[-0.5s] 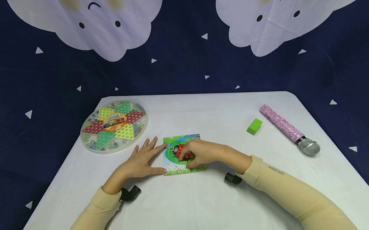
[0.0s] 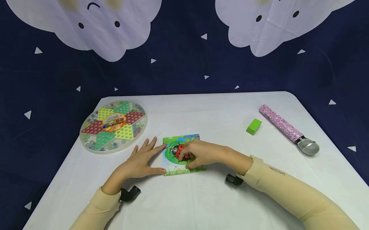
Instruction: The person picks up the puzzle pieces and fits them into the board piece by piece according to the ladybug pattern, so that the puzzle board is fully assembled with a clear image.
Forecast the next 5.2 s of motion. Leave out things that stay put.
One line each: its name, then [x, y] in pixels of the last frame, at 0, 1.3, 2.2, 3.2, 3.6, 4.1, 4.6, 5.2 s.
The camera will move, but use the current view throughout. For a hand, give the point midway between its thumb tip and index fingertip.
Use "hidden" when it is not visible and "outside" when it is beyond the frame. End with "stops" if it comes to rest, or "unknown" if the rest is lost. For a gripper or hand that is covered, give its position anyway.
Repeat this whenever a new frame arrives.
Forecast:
green and white puzzle piece: [254, 161] [254, 161] [254, 163] [254, 164] [244, 162] [229, 157] [216, 157] [206, 158]
right hand: [184, 166] [227, 156] [253, 165] [252, 167] [243, 165] [229, 161] [217, 159] [207, 160]

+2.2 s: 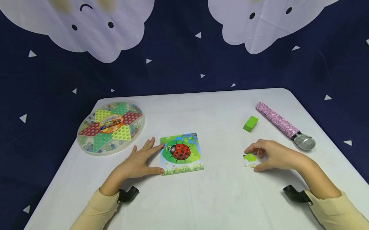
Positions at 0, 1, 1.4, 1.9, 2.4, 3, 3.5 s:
green and white puzzle piece: [250, 160] [250, 161] [240, 159] [225, 156] [212, 155] [202, 158] [197, 160]
right hand: [250, 162] [249, 164] [240, 162] [227, 159] [214, 158] [204, 159] [198, 163]

